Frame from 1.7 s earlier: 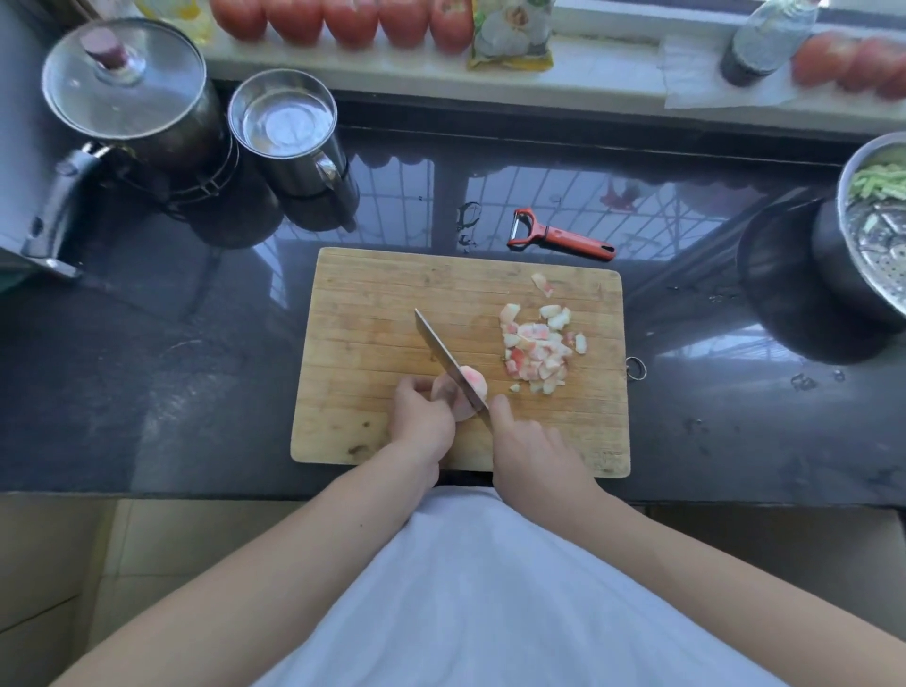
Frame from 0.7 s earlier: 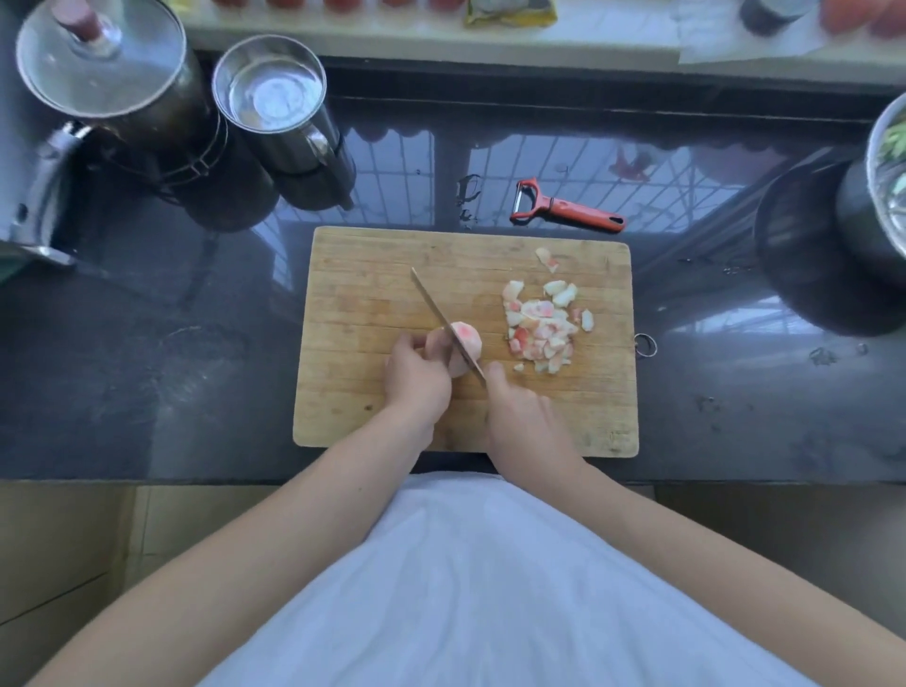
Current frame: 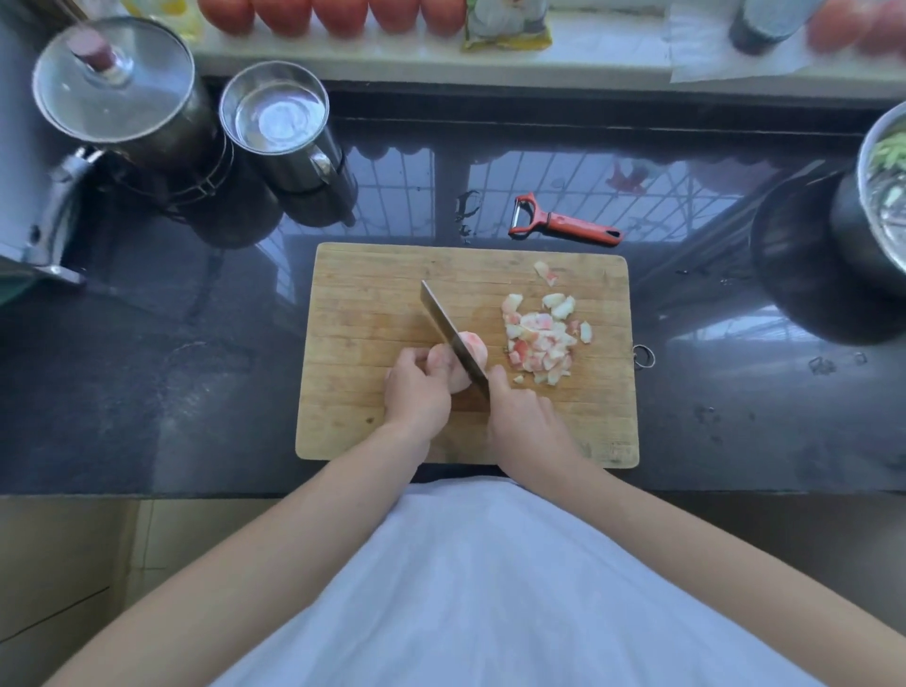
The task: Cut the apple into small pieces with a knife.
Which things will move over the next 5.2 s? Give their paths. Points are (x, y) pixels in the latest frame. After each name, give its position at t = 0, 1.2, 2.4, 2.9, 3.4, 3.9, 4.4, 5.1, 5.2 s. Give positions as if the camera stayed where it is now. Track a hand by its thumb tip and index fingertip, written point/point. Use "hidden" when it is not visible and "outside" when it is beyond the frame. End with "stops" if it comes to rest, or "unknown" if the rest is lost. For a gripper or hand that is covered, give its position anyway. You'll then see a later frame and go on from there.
cleaver with wooden handle: (457, 340) (505, 324) (432, 370) (428, 362) (430, 359) (423, 368) (387, 335) (393, 356) (380, 349)
large peeled apple piece: (462, 361) (436, 375) (423, 379) (421, 380) (419, 379) (419, 380) (401, 366) (388, 356) (383, 351)
left hand: (443, 341)/(441, 351) (443, 383)/(431, 352) (411, 359)/(401, 369) (408, 368)/(401, 368) (406, 369)/(401, 370) (406, 359)/(399, 371) (398, 379)/(394, 370) (380, 348)/(377, 364) (374, 344)/(371, 362)
right hand: (512, 410)/(493, 388) (529, 385)/(530, 378) (489, 427)/(487, 427) (484, 423)/(486, 423) (482, 419)/(486, 418) (485, 427)/(479, 423) (457, 393)/(444, 386) (465, 413)/(446, 403) (462, 412)/(436, 395)

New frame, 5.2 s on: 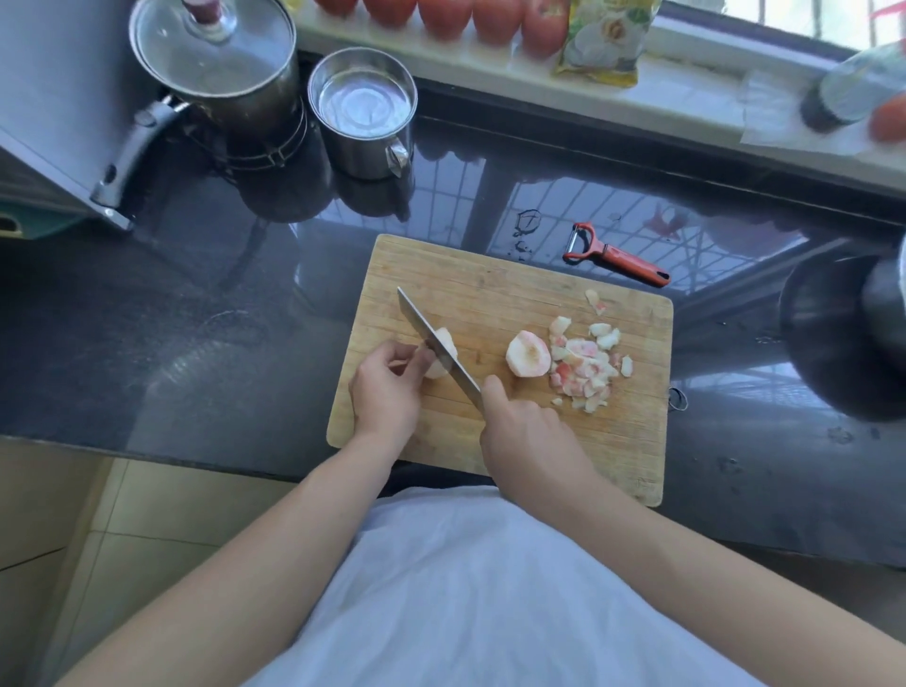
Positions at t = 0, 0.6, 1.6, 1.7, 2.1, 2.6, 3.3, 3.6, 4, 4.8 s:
cleaver with wooden handle: (443, 351) (476, 362) (467, 373) (470, 359) (455, 360) (451, 354) (448, 356) (501, 352) (476, 356) (463, 362)
large peeled apple piece: (436, 353) (454, 373) (463, 383) (463, 365) (461, 376) (459, 364) (458, 365) (456, 366) (451, 373) (456, 368)
left hand: (429, 344)/(424, 362) (472, 376)/(452, 365) (477, 389)/(454, 377) (475, 375)/(454, 363) (455, 381)/(443, 377) (437, 391)/(417, 370) (452, 382)/(441, 371) (460, 388)/(446, 359) (459, 389)/(446, 356) (455, 391)/(446, 374)
right hand: (515, 428)/(495, 406) (540, 434)/(528, 423) (526, 441)/(514, 430) (527, 435)/(518, 428) (514, 435)/(497, 422) (507, 430)/(492, 423) (508, 435)/(498, 424) (539, 426)/(545, 427) (518, 419)/(524, 421) (526, 425)/(515, 420)

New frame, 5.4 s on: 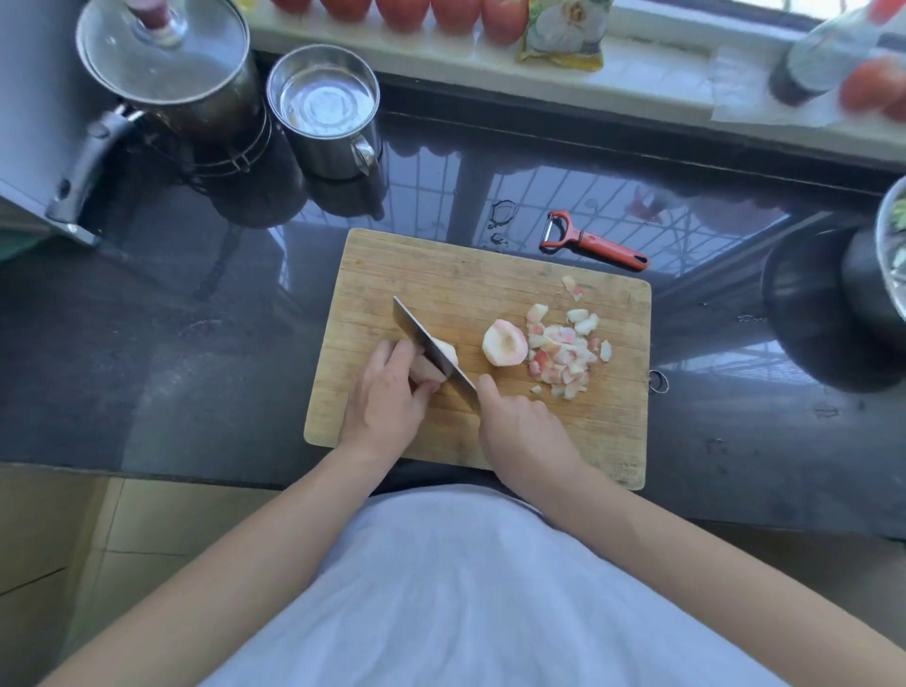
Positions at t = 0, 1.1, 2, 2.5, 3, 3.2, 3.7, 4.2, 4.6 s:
cleaver with wooden handle: (439, 357) (449, 370) (552, 345) (637, 378) (561, 396) (558, 391) (530, 394) (520, 393) (509, 396)
large peeled apple piece: (435, 361) (376, 384) (380, 348) stops
peeled apple piece: (504, 343) (504, 343) (504, 343) (515, 347) (510, 401) stops
left hand: (433, 382)/(419, 367) (393, 398)/(374, 354) (387, 367)/(374, 308) (514, 359)/(510, 324) (503, 410)/(478, 368) (510, 411)/(489, 373) (490, 385)/(492, 385) (494, 386)/(488, 391) (491, 389)/(486, 395)
right hand: (505, 415)/(489, 403) (484, 423)/(491, 424) (560, 402)/(551, 384) (637, 436)/(630, 419) (589, 461)/(603, 472) (586, 454)/(599, 464) (577, 455)/(586, 459) (575, 458)/(571, 457) (567, 478)/(559, 456)

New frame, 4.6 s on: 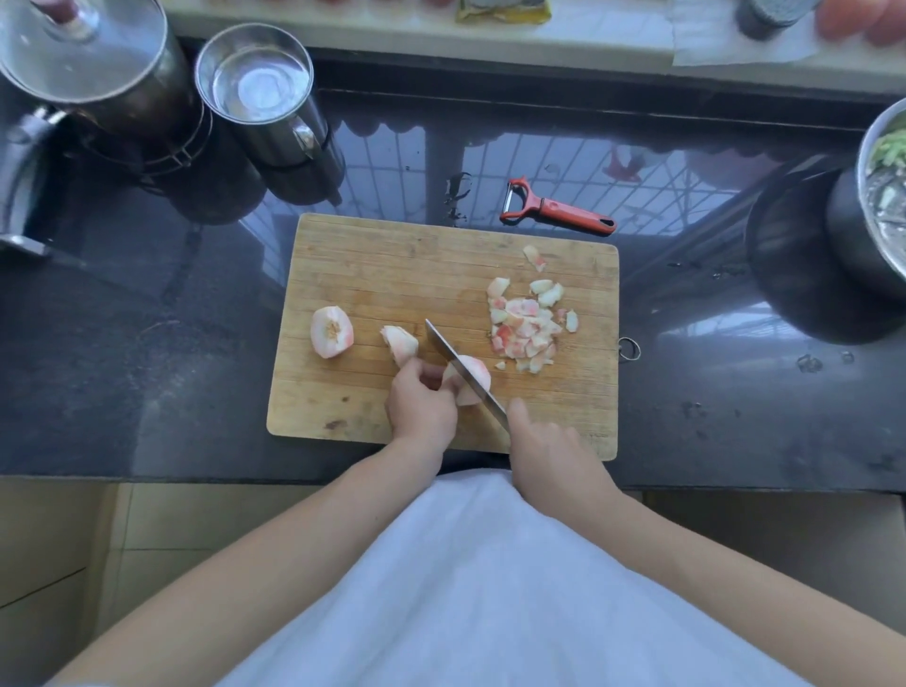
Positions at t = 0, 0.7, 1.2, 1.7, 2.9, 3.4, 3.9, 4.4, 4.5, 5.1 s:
cleaver with wooden handle: (469, 375) (518, 364) (543, 376) (511, 417) (633, 373) (502, 344) (600, 320) (595, 327) (592, 325) (600, 337)
peeled apple piece: (467, 380) hidden hidden (522, 399) (555, 422) (346, 340) (392, 342) (457, 357) (484, 352) (526, 359)
left hand: (453, 370)/(448, 376) (444, 378)/(440, 368) (416, 315)/(426, 283) (534, 307)/(527, 369) (509, 422)/(534, 420) (371, 339)/(341, 328) (408, 331)/(400, 332) (472, 368)/(445, 343) (500, 362)/(465, 345) (533, 374)/(515, 356)
right hand: (532, 454)/(520, 433) (550, 421)/(564, 427) (581, 425)/(603, 434) (593, 473)/(570, 441) (649, 433)/(633, 432) (536, 409)/(521, 412) (615, 388)/(627, 412) (613, 378)/(606, 402) (611, 374)/(593, 386) (630, 388)/(613, 390)

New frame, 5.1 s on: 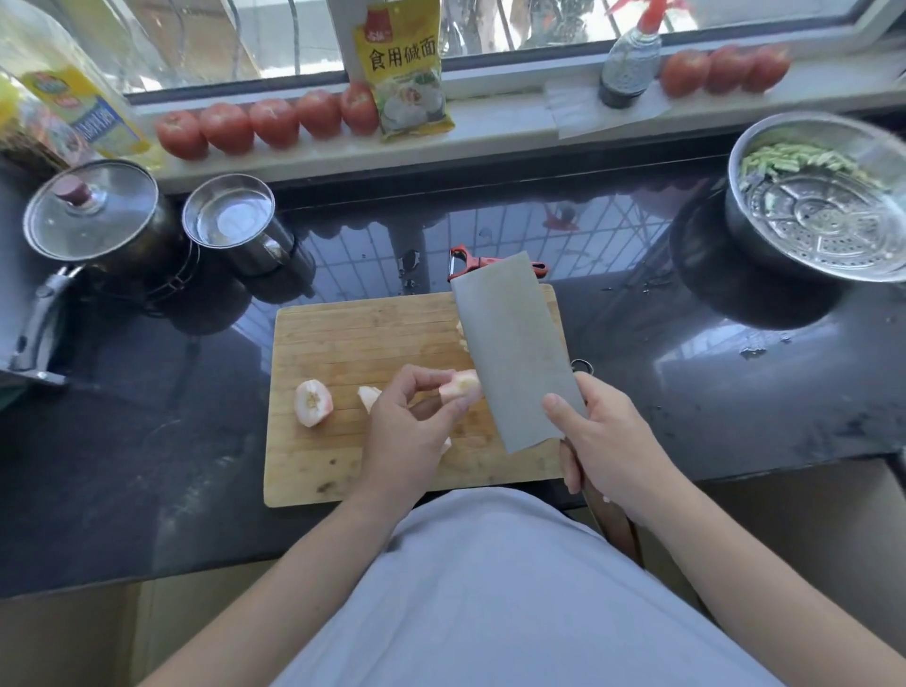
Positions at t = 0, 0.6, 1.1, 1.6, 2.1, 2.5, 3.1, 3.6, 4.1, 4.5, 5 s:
cleaver with wooden handle: (520, 356) (517, 356) (522, 360) (529, 350) (544, 340) (547, 338) (549, 336) (554, 335) (550, 339) (559, 327) (533, 324)
peeled apple piece: (460, 385) (461, 388) (466, 389) (470, 382) (486, 367) (490, 368) (497, 379) (505, 383) (505, 386) (482, 370) (458, 368)
left hand: (472, 397)/(455, 386) (461, 398)/(462, 395) (471, 389)/(470, 383) (478, 391)/(468, 374) (483, 370)/(487, 350) (483, 375)/(481, 365) (488, 381)/(488, 375) (502, 387)/(497, 384) (495, 392)/(496, 390) (468, 355)/(467, 356) (461, 367)/(461, 374)
right hand: (553, 392)/(542, 398) (553, 394)/(542, 398) (555, 395)/(540, 398) (561, 390)/(551, 396) (570, 379)/(554, 381) (573, 378)/(558, 380) (573, 378)/(557, 378) (571, 373)/(557, 379) (566, 369)/(551, 374) (576, 358)/(562, 367) (556, 352)/(542, 354)

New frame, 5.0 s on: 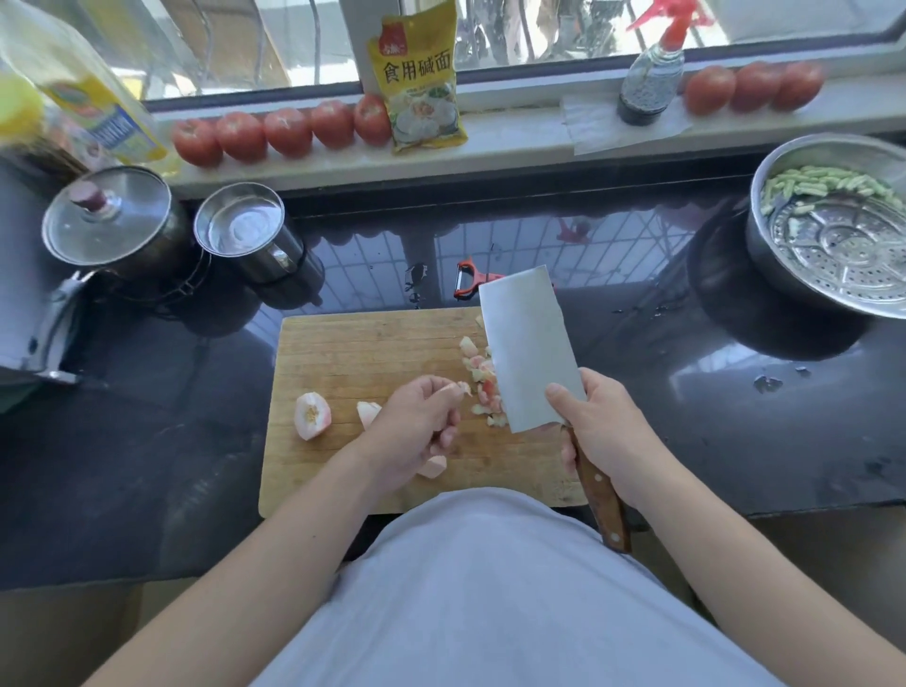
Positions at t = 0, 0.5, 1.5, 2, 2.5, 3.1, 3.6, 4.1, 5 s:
cleaver with wooden handle: (532, 353) (513, 352) (508, 347) (514, 346) (511, 347) (507, 348) (531, 348) (520, 358) (555, 354)
peeled apple piece: (454, 392) (453, 411) (458, 395) (469, 399) (468, 399) (468, 400) (454, 409) (463, 417) (475, 420)
left hand: (458, 391)/(458, 398) (463, 420)/(465, 393) (447, 392)/(452, 378) (463, 394)/(471, 384) (469, 397)/(476, 386) (477, 399)/(488, 391) (463, 411)/(455, 400) (477, 410)/(466, 409) (484, 371)/(474, 372)
right hand: (555, 383)/(541, 384) (542, 385)/(536, 398) (536, 387)/(538, 401) (537, 379)/(527, 386) (535, 382)/(525, 390) (530, 384)/(521, 392) (552, 377)/(541, 382) (540, 389)/(531, 392) (574, 386)/(559, 387)

